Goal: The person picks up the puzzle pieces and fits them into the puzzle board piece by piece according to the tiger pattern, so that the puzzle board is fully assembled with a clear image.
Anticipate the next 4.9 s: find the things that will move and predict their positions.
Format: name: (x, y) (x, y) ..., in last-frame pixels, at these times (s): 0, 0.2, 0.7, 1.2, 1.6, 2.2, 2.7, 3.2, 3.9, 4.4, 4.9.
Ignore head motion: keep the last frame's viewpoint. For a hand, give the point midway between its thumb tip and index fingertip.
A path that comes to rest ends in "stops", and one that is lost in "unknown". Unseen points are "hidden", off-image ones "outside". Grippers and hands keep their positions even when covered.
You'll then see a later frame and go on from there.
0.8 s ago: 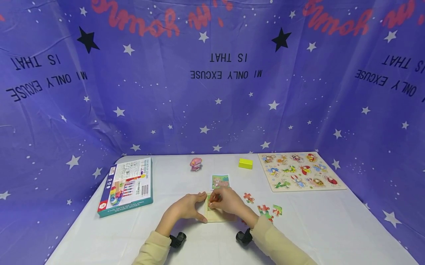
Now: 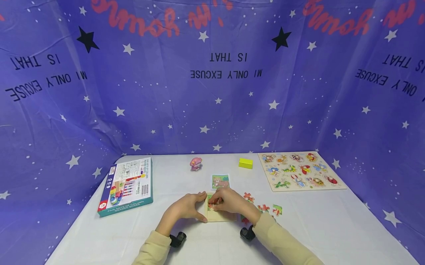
right hand: (210, 208) (210, 207) (211, 207) (216, 204) (229, 203) (245, 201) (246, 199) stops

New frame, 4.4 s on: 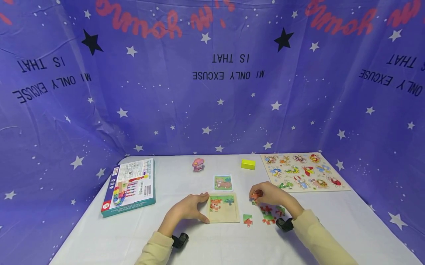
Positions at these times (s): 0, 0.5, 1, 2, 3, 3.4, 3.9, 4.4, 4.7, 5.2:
orange cross-shaped jigsaw piece: (255, 197) (253, 197) (247, 199) (230, 200) (222, 205) stops
right hand: (253, 201) (250, 200) (244, 202) (226, 200) (218, 204) (219, 204) (219, 205) (221, 206) stops

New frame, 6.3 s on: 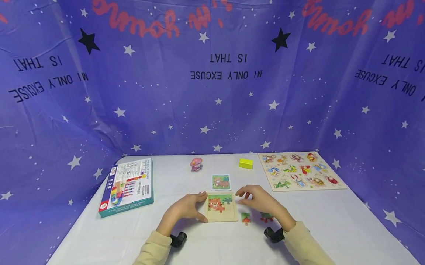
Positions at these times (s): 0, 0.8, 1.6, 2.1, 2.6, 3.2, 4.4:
orange and teal jigsaw piece: hidden (264, 208) (265, 208) (265, 207) (263, 205) (254, 202) (238, 205)
right hand: (237, 201) (258, 209) (261, 212) (261, 211) (262, 206) (251, 202) (236, 202)

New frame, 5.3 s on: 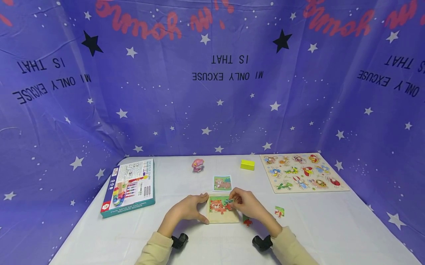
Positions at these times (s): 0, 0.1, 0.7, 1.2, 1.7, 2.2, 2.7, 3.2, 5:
right hand: (229, 204) (229, 204) (228, 204) (228, 206) (228, 206) (227, 209) (228, 209) (228, 209) (268, 213)

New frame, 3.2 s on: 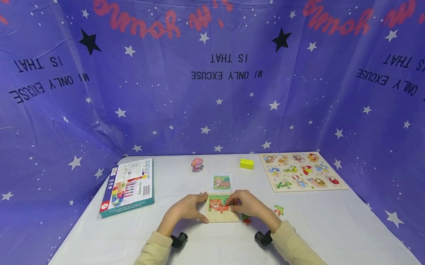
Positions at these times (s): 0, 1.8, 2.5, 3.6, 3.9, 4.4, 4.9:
green and orange corner jigsaw piece: (279, 211) (277, 209) (280, 209) (282, 211) (278, 210) (265, 209) (253, 208)
right hand: (227, 208) (267, 212) (274, 211) (280, 214) (277, 211) (265, 210) (252, 210)

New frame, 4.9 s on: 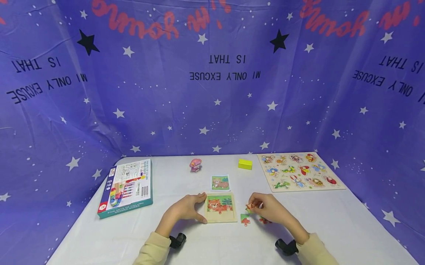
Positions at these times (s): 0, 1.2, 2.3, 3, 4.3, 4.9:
green and orange corner jigsaw piece: (251, 208) (220, 211) (212, 212) stops
right hand: (250, 210) (217, 211) (208, 215) (207, 214) (212, 214) (212, 213)

